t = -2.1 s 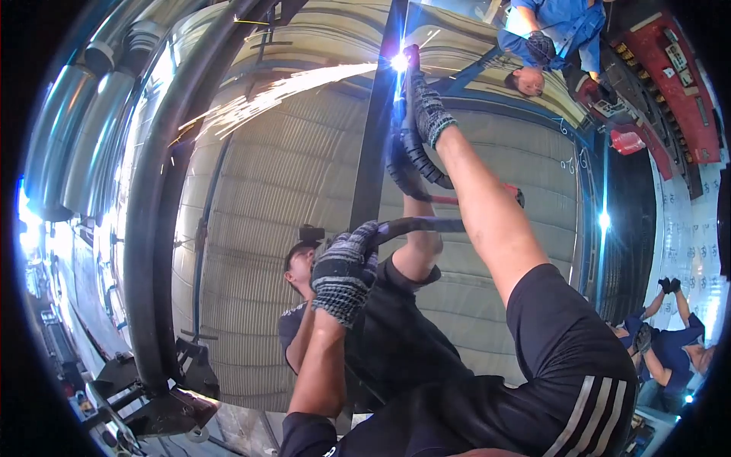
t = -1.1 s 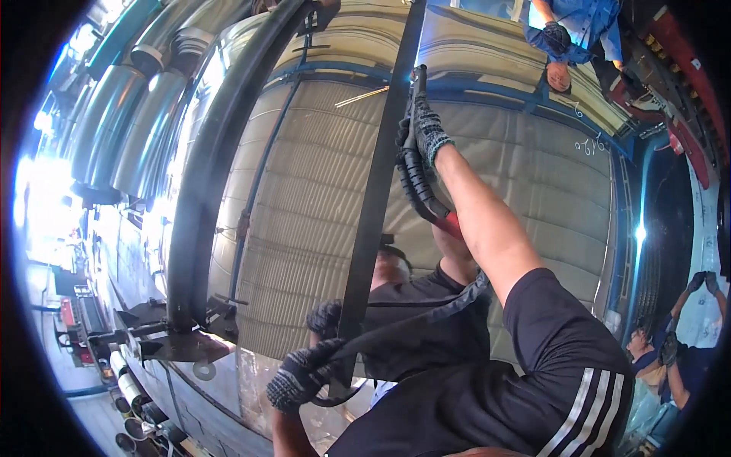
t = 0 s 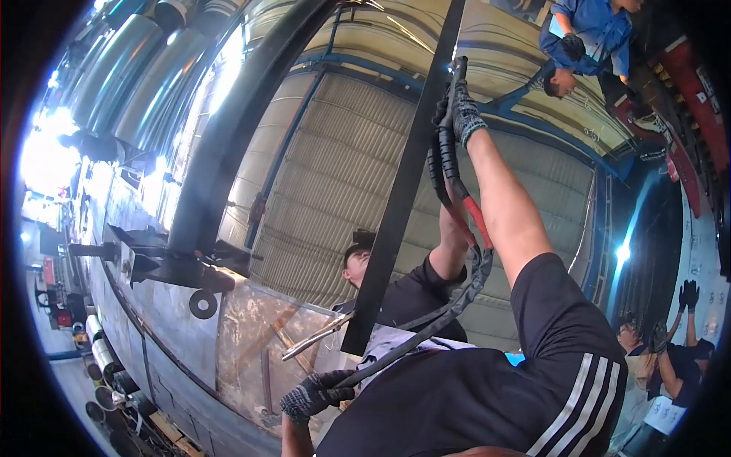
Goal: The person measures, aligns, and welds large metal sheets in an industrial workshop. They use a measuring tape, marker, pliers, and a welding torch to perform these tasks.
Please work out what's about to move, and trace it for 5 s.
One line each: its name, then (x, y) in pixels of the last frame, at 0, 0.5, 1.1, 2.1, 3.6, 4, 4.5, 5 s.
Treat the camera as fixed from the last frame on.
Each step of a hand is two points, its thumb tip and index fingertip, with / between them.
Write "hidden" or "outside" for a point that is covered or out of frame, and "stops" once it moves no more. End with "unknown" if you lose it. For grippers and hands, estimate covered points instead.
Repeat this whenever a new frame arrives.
black plasma cutting torch with hose: (452, 103) (453, 115) (449, 133) (443, 155) (438, 206) (436, 222) (433, 237) (427, 255)
left hand: (353, 397)/(354, 377) (342, 400)/(343, 383) (336, 401)/(336, 389) (339, 391)/(330, 382) (360, 366)/(359, 362) (366, 367)/(357, 354) (368, 350)/(364, 333) (366, 303)/(371, 281)
right hand: (462, 66)/(447, 90) (463, 84)/(446, 106) (462, 102)/(447, 126) (458, 128)/(437, 148) (452, 181)/(431, 200) (449, 202)/(425, 220) (446, 224)/(420, 239) (440, 242)/(416, 254)

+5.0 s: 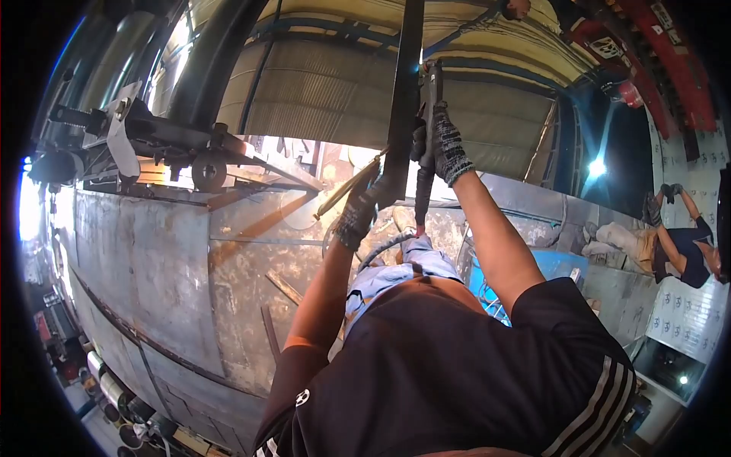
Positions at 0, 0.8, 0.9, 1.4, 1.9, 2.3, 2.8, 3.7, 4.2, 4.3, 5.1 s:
black plasma cutting torch with hose: (432, 117) (432, 136) (432, 138) (432, 151) (432, 169) (433, 181) (434, 192) (440, 213) (523, 209) (579, 199) (628, 1)
left hand: (377, 181)/(377, 164) (363, 159)/(401, 160) (364, 160)/(405, 161) (388, 177)/(400, 172) (387, 187)/(403, 180) (390, 189)/(399, 184) (387, 188)/(398, 180) (387, 183)/(391, 168) (391, 227)/(398, 197) (397, 265)/(405, 231) (422, 216)/(412, 192)
right hand: (442, 102)/(421, 119) (442, 125)/(420, 141) (439, 127)/(420, 143) (441, 146)/(416, 161) (443, 168)/(416, 178) (442, 183)/(417, 192) (442, 199)/(418, 211) (446, 227)/(419, 237) (542, 234)/(483, 235) (608, 223)/(530, 238) (653, 38)/(631, 28)

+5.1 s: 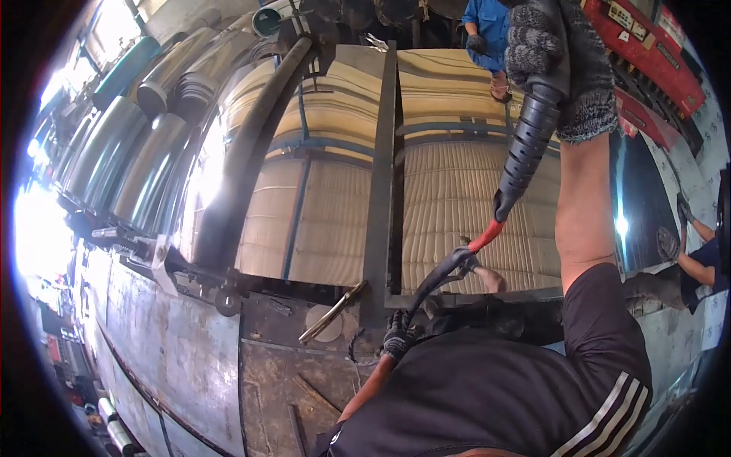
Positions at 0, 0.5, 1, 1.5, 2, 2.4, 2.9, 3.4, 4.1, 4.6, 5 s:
black plasma cutting torch with hose: (548, 57) (517, 42) (503, 92) (400, 235) (352, 329) (364, 418) outside (115, 386) (74, 239) (153, 302) (146, 278)
left hand: (421, 333)/(411, 312) (435, 318)/(423, 313) (434, 324)/(417, 306) unknown
right hand: (590, 86)/(560, 95) (540, 30)/(499, 38) (525, 104)/(484, 123) (411, 223)/(382, 278) (353, 312)/(314, 308) (346, 404)/(324, 399) (306, 410)/(283, 405) (264, 372)/(264, 377) (126, 241)/(134, 237) (141, 298)/(137, 265) (229, 327)/(221, 300)

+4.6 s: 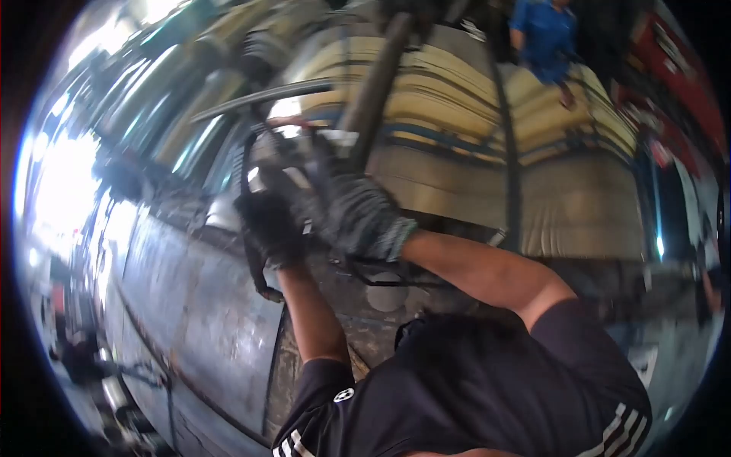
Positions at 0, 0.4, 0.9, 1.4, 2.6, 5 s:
black plasma cutting torch with hose: (251, 234) (271, 188) (274, 139) stops
silver locking pliers: (485, 258) (485, 258) (485, 258) (485, 258) hidden (476, 246)
mirror-finish metal sheet piece: (588, 166) (588, 166) (612, 199) (605, 192) (667, 195) (666, 175)
left hand: (266, 196)/(257, 186) (305, 180)/(284, 166) (562, 241)/(559, 227) (583, 209)/(576, 196) (619, 220)/(612, 221) (458, 258)/(454, 255)
right hand: (299, 205)/(306, 149) (455, 252)/(454, 215) (591, 259)/(588, 257) (587, 247)/(591, 246) (681, 238)/(681, 240) (505, 235)/(499, 224)

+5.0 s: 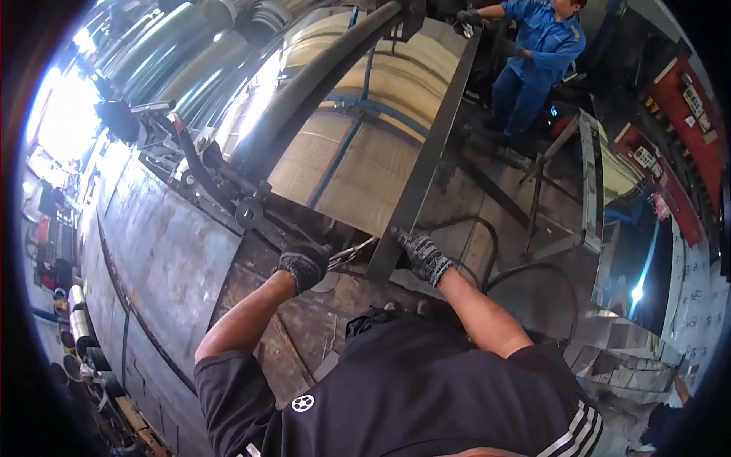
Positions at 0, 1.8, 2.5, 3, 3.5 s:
silver locking pliers: (348, 254) (304, 363) (296, 359) (294, 371) (289, 372)
long flat dark metal bar: (434, 149) (359, 71) (298, 45) (275, 40) (268, 53)
left hand: (325, 260)/(324, 256) (312, 370)/(318, 376) (313, 376)/(307, 366) (301, 387)/(307, 387) (294, 380)/(302, 389)
right hand: (388, 250)/(388, 235) (329, 118)/(315, 95) (253, 83)/(248, 78) (238, 75)/(240, 69) (224, 101)/(225, 102)

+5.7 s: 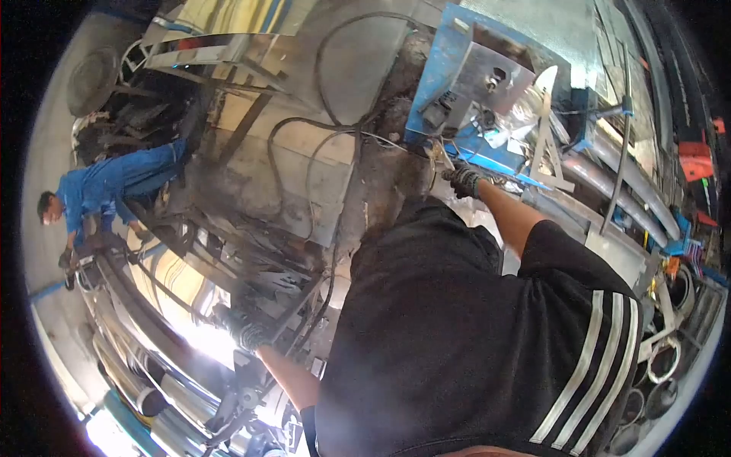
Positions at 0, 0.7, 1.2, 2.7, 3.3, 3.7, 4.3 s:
silver locking pliers: (441, 160) (541, 152) hidden hidden hidden hidden hidden
left hand: (230, 311)/(219, 306) (227, 301)/(211, 304) (233, 308)/(212, 310) outside (170, 443)/(169, 437) (174, 436)/(167, 432) (181, 438)/(173, 432)
right hand: (443, 171)/(449, 174) (539, 155)/(533, 167) (448, 184)/(447, 181) (319, 228)/(314, 224) (350, 212)/(342, 212) (335, 212)/(335, 214) (246, 228)/(249, 235)

